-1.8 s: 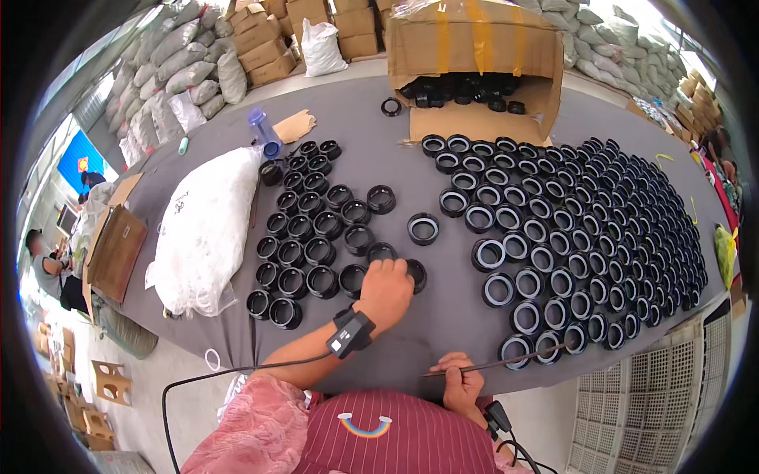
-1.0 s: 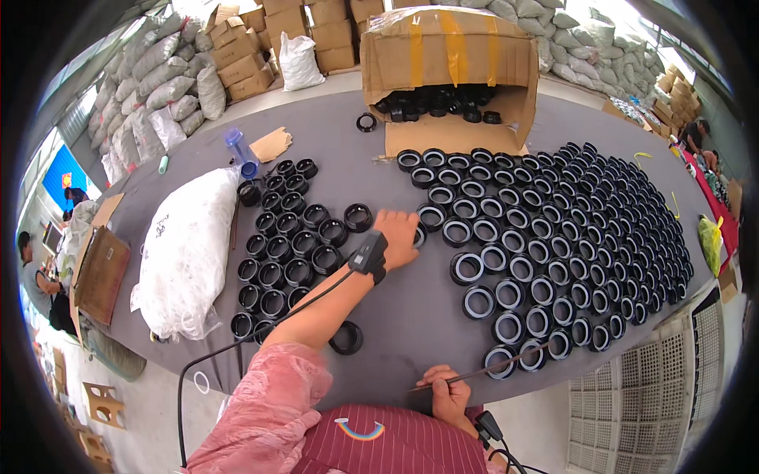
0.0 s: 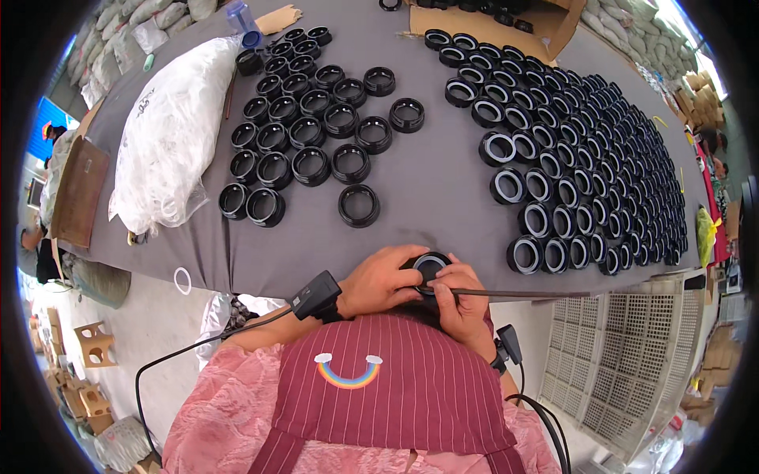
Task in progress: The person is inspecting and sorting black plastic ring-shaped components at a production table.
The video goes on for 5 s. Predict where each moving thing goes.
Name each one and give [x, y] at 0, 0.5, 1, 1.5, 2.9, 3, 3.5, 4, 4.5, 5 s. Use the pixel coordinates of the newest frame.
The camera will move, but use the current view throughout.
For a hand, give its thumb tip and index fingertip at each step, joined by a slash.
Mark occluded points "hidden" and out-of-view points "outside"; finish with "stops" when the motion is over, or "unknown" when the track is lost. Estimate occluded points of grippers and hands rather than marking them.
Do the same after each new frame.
thin metal rod: [508, 294] [500, 326] [481, 279] [560, 326] [489, 286] [490, 265] [493, 273] [481, 291] [499, 245] [599, 313]
black plastic ring: [431, 271] [428, 272] [419, 258] [402, 166] stops
black plastic ring: [525, 255] [525, 255] [525, 255] [524, 253] [417, 258] [416, 258] [406, 264] [400, 265] [406, 264] [319, 223]
left hand: [418, 299]/[414, 283] [418, 298]/[416, 278] [423, 276]/[426, 232] [457, 240]/[470, 197] [409, 285]/[409, 255] [409, 285]/[411, 242] [401, 286]/[400, 242] [406, 291]/[403, 236] [407, 289]/[403, 238] [329, 238]/[317, 200]
right hand: [439, 283]/[439, 283] [440, 275]/[441, 270] [481, 271]/[465, 275] [531, 272]/[530, 268] [424, 263]/[422, 264] [428, 263]/[425, 265] [442, 261]/[430, 260] [408, 274]/[407, 266] [432, 267]/[430, 270] [564, 269]/[562, 269]

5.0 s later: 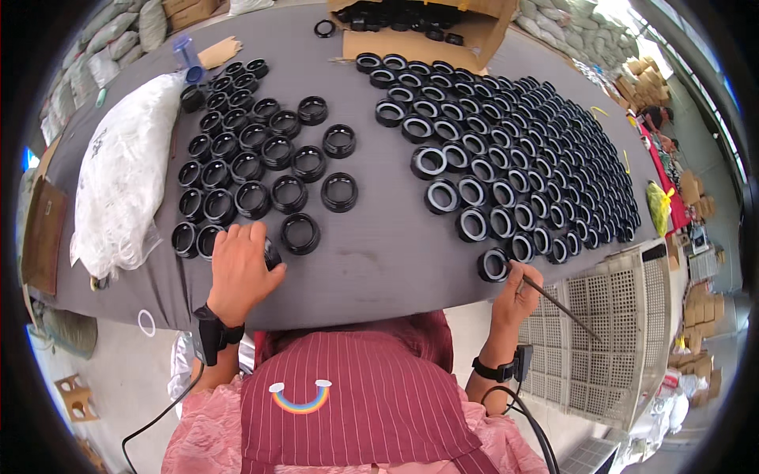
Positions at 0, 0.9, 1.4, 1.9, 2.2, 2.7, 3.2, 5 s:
thin metal rod: [555, 302] [438, 269] [424, 273] [431, 275] [430, 301] [438, 258] [444, 259] [470, 276]
black plastic ring: [268, 254] [244, 240] stops
black plastic ring: [495, 265] [356, 271] [358, 273] [359, 275] [355, 274] [348, 283] [335, 224] [335, 224]
black plastic ring: [441, 197] [441, 197] [441, 197] [441, 197] [441, 197] [441, 197] [441, 197] [366, 277]
left hand: [279, 267]/[264, 232] [346, 299]/[343, 281] [351, 302]/[345, 285] [355, 303]/[348, 287] [354, 302]/[347, 275] [354, 302]/[345, 258] [352, 265]/[349, 223] [358, 308]/[359, 288]
right hand: [513, 267]/[510, 267] [373, 275]/[366, 276] [366, 282]/[365, 282] [379, 272]/[382, 272] [361, 274]/[360, 271] [410, 261]/[398, 268] [420, 261]/[411, 266] [408, 275]/[400, 274]

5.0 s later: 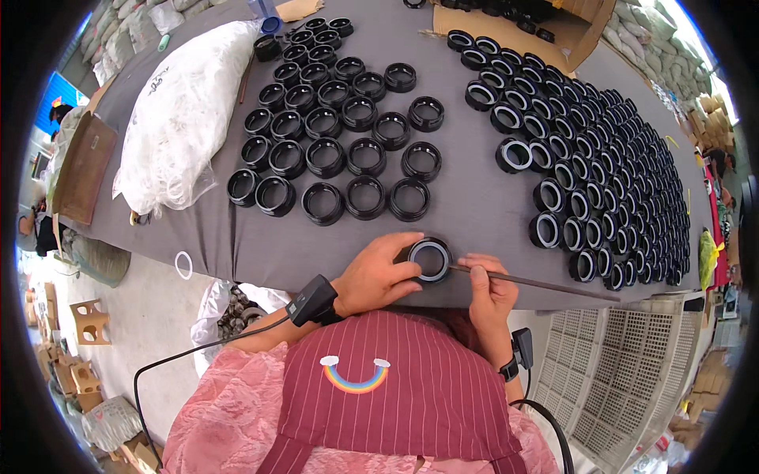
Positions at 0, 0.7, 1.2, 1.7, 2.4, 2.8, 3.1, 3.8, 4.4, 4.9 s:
thin metal rod: [534, 282] [519, 291] [495, 267] [499, 277] [509, 247] [520, 258] [549, 250] [506, 188] [517, 252] [519, 267]
black plastic ring: [428, 260] [430, 258] [427, 257] [424, 259] [425, 262] [358, 248] [350, 218] [343, 224] stops
black plastic ring: [514, 155] [514, 155] [514, 155] [514, 155] [514, 155] [514, 155] [514, 155] [450, 222] [434, 251] [434, 252]
left hand: [413, 290]/[419, 270] [416, 284]/[419, 271] [414, 278]/[421, 237] [422, 284]/[426, 229] [421, 286]/[425, 236] [370, 279]/[363, 216] [361, 253]/[366, 210] [422, 285]/[423, 237] [428, 278]/[426, 226] [430, 279]/[430, 227]
right hand: [473, 266]/[464, 263] [456, 260]/[457, 256] [444, 264]/[434, 264] [438, 264]/[431, 259] [459, 257]/[455, 263] [482, 257]/[474, 265] [503, 207]/[498, 201] [457, 216]/[460, 220] [451, 250]/[439, 252] [447, 257]/[439, 252]

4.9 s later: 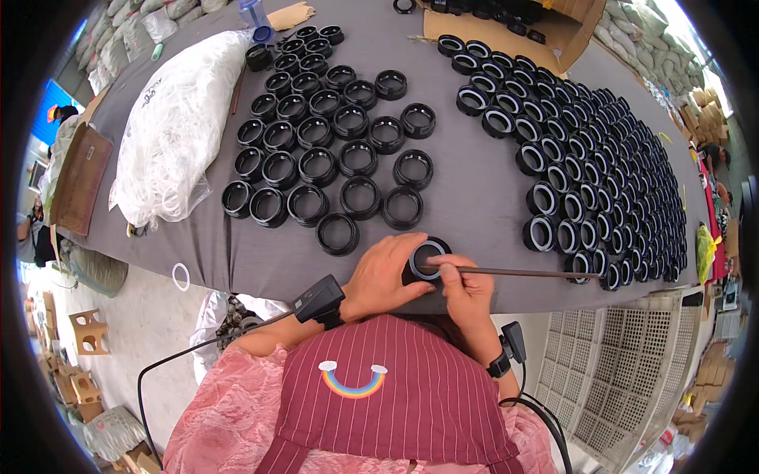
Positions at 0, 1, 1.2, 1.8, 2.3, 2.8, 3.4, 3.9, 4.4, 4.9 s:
thin metal rod: [512, 271] [517, 272] [514, 249] [503, 284] [522, 279] [519, 285] [518, 289] [519, 298] stops
black plastic ring: [427, 260] [428, 260] [428, 261] [424, 262] [399, 271] [405, 247] [398, 255] stops
black plastic ring: [359, 95] [359, 95] [359, 95] [359, 95] [359, 95] [359, 95] [359, 94] [367, 70] [373, 37] [376, 27]
left hand: [424, 286]/[423, 235] [428, 287]/[414, 260] [429, 289]/[413, 263] [427, 283]/[419, 235] [398, 281]/[412, 246] [411, 286]/[435, 249] [353, 94]/[353, 73] [357, 70]/[353, 53] [361, 39]/[350, 35] [365, 38]/[355, 37]
right hand: [441, 264]/[433, 260] [454, 255]/[458, 256] [451, 262]/[457, 264] [438, 260]/[435, 252] [481, 264]/[470, 263] [477, 272]/[466, 269] [474, 277]/[462, 278] [464, 283]/[453, 280] stops

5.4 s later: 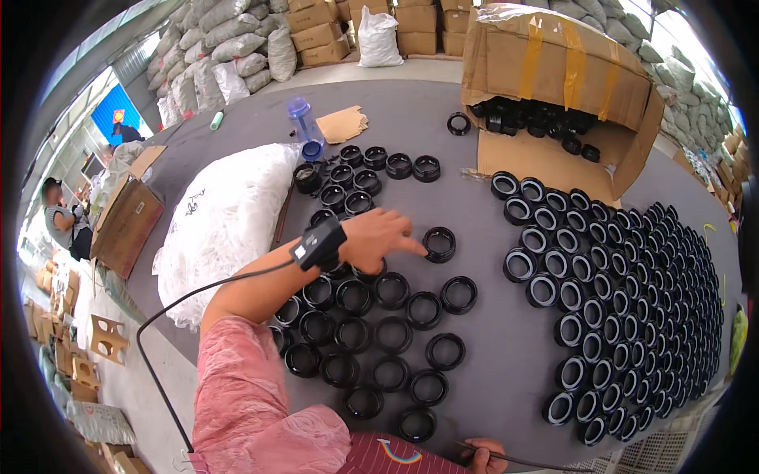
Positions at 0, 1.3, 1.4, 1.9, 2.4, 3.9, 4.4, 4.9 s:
black plastic ring: [439, 244] [422, 191] stops
black plastic ring: [458, 294] [458, 294] [458, 294] [458, 294] [458, 294] [412, 241] stops
black plastic ring: [423, 309] [423, 309] [423, 309] [423, 310] [419, 225] [417, 215] stops
black plastic ring: [393, 334] [393, 334] [393, 334] [393, 334] [393, 334] [393, 334] [392, 332] [401, 274]
black plastic ring: [369, 265] [391, 190] stops
left hand: [379, 260]/[421, 252] [403, 191]/[420, 190] [409, 223]/[435, 219] [414, 306]/[415, 265] [408, 218]/[402, 188] [404, 230]/[397, 221] [380, 318]/[388, 266] [391, 264]/[382, 244]

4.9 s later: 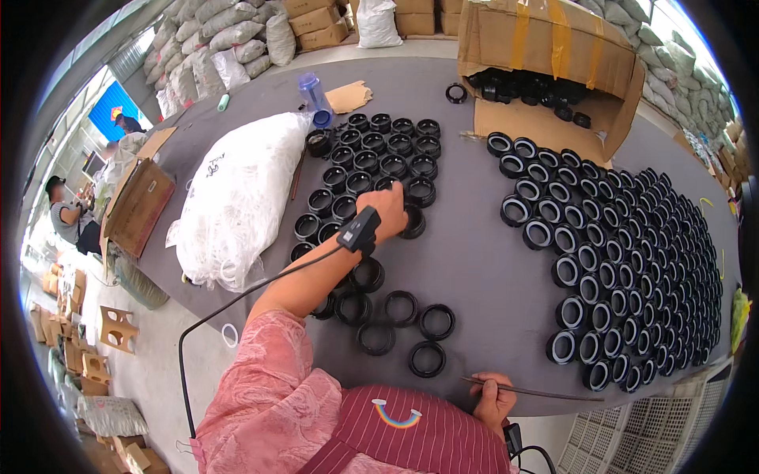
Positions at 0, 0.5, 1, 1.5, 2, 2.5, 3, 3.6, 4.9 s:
thin metal rod: [531, 392] [531, 390] [533, 389] [531, 390] [530, 389] [532, 390] [535, 388] [533, 387] [560, 382]
black plastic ring: [436, 321] [436, 321] [436, 321] [436, 321] [436, 321] [414, 324] [384, 322] [347, 319] [347, 319]
black plastic ring: [376, 337] [376, 337] [376, 337] [378, 336] [399, 287] stops
black plastic ring: [427, 358] [427, 358] [427, 358] [427, 358] [427, 358] [426, 362] [389, 319] [383, 327] [383, 327]
black plastic ring: [401, 308] [401, 305] [403, 249] stops
left hand: [401, 213]/[392, 196] [393, 290]/[403, 240] [394, 242]/[389, 207] [375, 323]/[389, 277] [390, 276]/[383, 235] [420, 347]/[444, 315] [377, 310]/[372, 272] [330, 398]/[322, 392] [374, 428]/[372, 431]
right hand: [488, 380]/[480, 378] [489, 378]/[479, 375] [488, 378]/[479, 375] [487, 377]/[477, 375] [488, 377]/[479, 373] [490, 377]/[480, 375] [486, 376]/[478, 373] [491, 376]/[482, 373] [516, 382]/[508, 381]

